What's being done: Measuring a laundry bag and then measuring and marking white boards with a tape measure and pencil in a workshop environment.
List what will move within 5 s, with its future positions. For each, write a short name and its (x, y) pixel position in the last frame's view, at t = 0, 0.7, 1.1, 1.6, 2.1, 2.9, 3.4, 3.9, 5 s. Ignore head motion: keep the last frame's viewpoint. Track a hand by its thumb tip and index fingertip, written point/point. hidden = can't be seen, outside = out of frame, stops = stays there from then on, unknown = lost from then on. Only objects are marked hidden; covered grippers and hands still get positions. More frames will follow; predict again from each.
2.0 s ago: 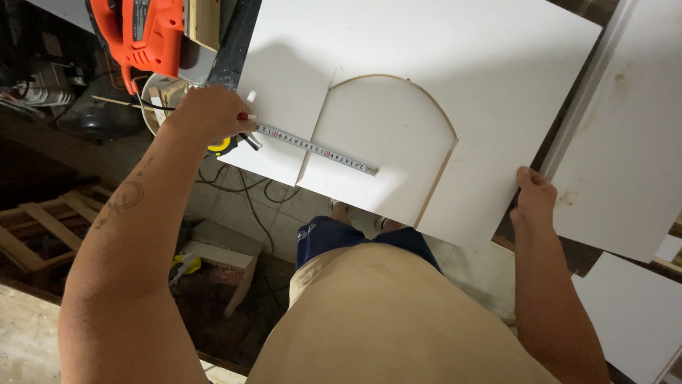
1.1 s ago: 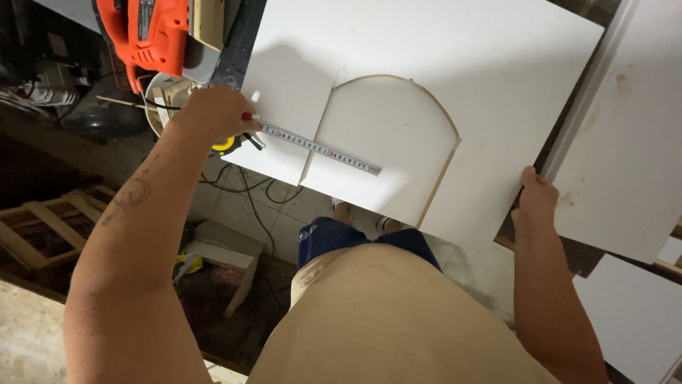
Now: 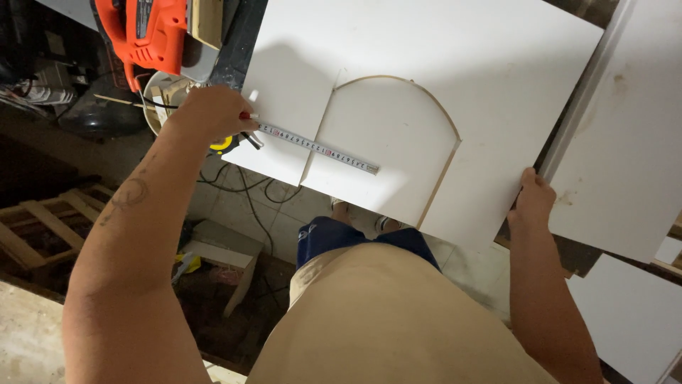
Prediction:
yellow and black tape measure: (291, 138) (288, 134) (297, 139) (443, 240) (454, 204) (445, 195) (446, 177) (453, 194) (454, 206)
red and white pencil: (247, 115) (247, 114) (245, 124) (420, 215) (341, 173) (358, 164) (381, 190) (407, 215) (479, 224)
left hand: (252, 125)/(249, 115) (249, 125)/(233, 127) (254, 135)/(240, 138) (445, 220)/(434, 225) (363, 177)/(362, 171) (373, 170)/(373, 170) (418, 203)/(413, 183) (432, 226)/(426, 227) (509, 221)/(500, 237)
right hand: (529, 169)/(523, 174) (531, 165)/(522, 174) (527, 176)/(537, 179) (453, 198)/(435, 198) (496, 224)/(491, 228) (481, 206)/(487, 215) (457, 206)/(455, 211) (437, 211)/(428, 215) (531, 184)/(552, 174)

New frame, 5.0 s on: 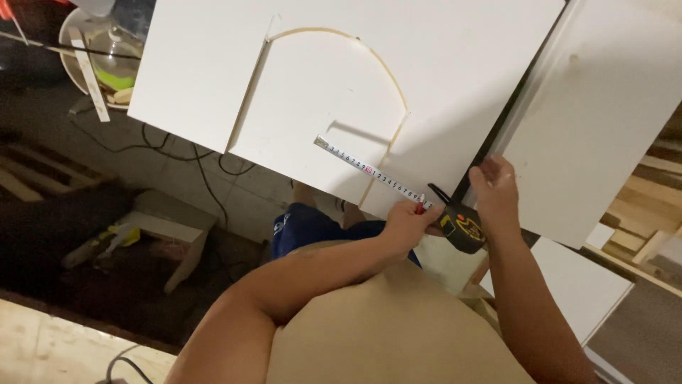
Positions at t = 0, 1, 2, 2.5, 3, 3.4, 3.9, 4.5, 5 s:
left hand: (449, 204)/(440, 220) (431, 197)/(444, 211) (430, 193)/(441, 208) (432, 197)/(444, 208) (430, 195)/(442, 209) stops
right hand: (473, 166)/(496, 157) (453, 167)/(459, 173) (455, 168)/(460, 168) (454, 165)/(457, 166) (458, 169)/(459, 170) (457, 168)/(459, 169) (455, 169)/(457, 170) (453, 161)/(452, 171) (453, 160)/(453, 172)

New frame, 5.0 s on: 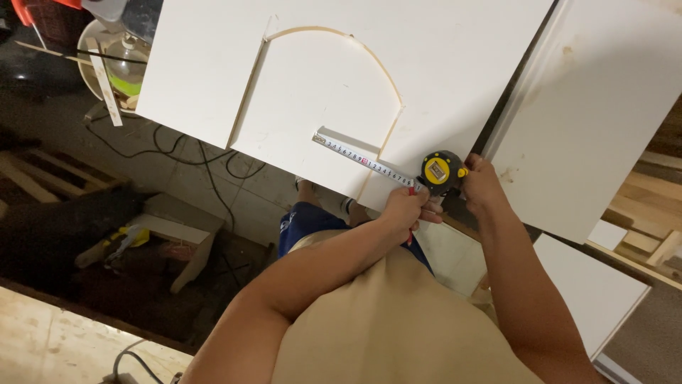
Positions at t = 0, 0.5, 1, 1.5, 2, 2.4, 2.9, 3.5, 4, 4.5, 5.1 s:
yellow and black tape measure: (392, 175) (392, 175) (392, 176) (391, 175) (391, 175) (391, 172) (367, 185) (263, 155) (211, 98) (218, 77) (220, 76)
red and white pencil: (411, 193) (412, 193) (411, 194) (411, 193) (410, 194) (408, 192) (340, 181) (207, 159) (150, 67) (176, 44) (181, 47)
left hand: (428, 190)/(434, 200) (427, 189)/(432, 200) (426, 187)/(434, 200) (429, 187)/(430, 197) (427, 185)/(431, 199) (425, 190)/(422, 200) (328, 195)/(326, 200) (221, 168)/(218, 174) (158, 79)/(160, 74) (164, 49)/(177, 51) (180, 60)/(177, 58)
right hand: (448, 152)/(450, 165) (448, 151)/(448, 163) (450, 155)/(452, 168) (451, 159)/(454, 169) (452, 159)/(452, 166) (463, 161)/(478, 154) (368, 182)/(357, 186) (282, 144)/(278, 162) (273, 156)/(275, 159) (310, 126)/(315, 114) (312, 123)/(313, 114)

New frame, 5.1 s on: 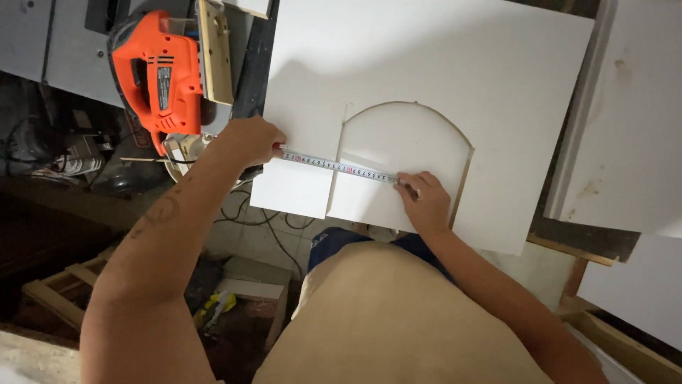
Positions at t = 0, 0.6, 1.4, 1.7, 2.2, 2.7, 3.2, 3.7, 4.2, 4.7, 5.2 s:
yellow and black tape measure: (314, 161) (314, 161) (317, 216) (325, 211) (325, 209) (325, 208) (318, 206) (316, 159) stops
red and white pencil: (278, 145) (276, 147) (279, 221) (280, 220) (281, 218) (280, 218) (271, 208) (278, 147) (283, 143) stops
left hand: (279, 155)/(276, 154) (279, 156)/(274, 156) (279, 225)/(291, 213) (281, 223)/(289, 211) (282, 219)/(287, 220) (283, 220)/(287, 219) (271, 223)/(281, 217) (276, 149)/(280, 144) stops
right hand: (398, 182)/(399, 175) (386, 222)/(393, 198) (443, 238)/(449, 223) (442, 238)/(450, 222) (444, 237)/(449, 222) (445, 237)/(449, 222) (439, 242)/(450, 221) (397, 206)/(402, 173) stops

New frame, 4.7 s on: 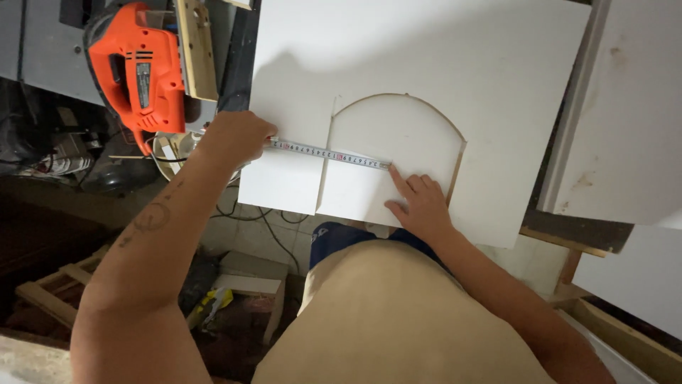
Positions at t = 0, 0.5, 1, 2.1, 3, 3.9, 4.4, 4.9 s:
yellow and black tape measure: (307, 149) (307, 150) (307, 150) (469, 179) (475, 185) stops
red and white pencil: (272, 139) (272, 139) (274, 139) (436, 210) (369, 169) stops
left hand: (265, 144)/(262, 145) (266, 145)/(264, 144) (266, 144)/(265, 144) (463, 207)/(460, 212) (387, 171)/(384, 169) (387, 172)/(387, 171) stops
right hand: (387, 200)/(388, 168) (387, 200)/(389, 169) (387, 201)/(390, 167) (463, 208)/(468, 223) (514, 191)/(509, 184) (514, 190)/(518, 200) (513, 191)/(515, 197) (513, 192)/(512, 190)

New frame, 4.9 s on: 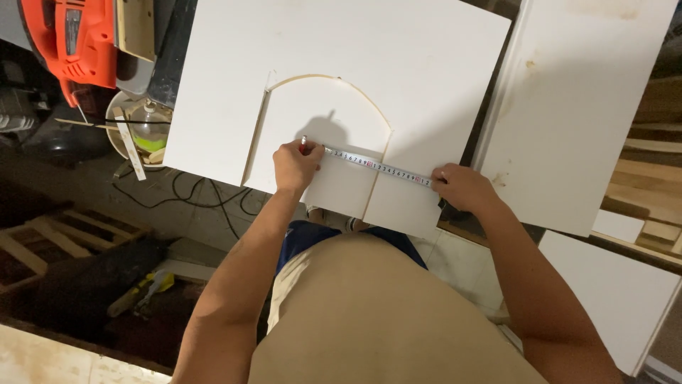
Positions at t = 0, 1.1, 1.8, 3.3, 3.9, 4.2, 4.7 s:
yellow and black tape measure: (397, 173) (399, 172) (397, 173) (395, 173) (399, 144) (393, 149) (225, 139)
red and white pencil: (304, 145) (304, 146) (303, 147) (301, 146) (297, 154) (318, 169) (194, 134)
left hand: (317, 151)/(318, 151) (316, 151)/(317, 151) (316, 151)/(317, 150) (317, 151)/(316, 152) (323, 153)/(320, 142) (348, 186)/(341, 165) (202, 148)/(208, 145)
right hand: (427, 180)/(432, 182) (428, 181)/(433, 174) (425, 181)/(431, 178) (431, 180)/(432, 192) (414, 181)/(413, 185) (347, 163)/(347, 170) (347, 183)/(349, 179)

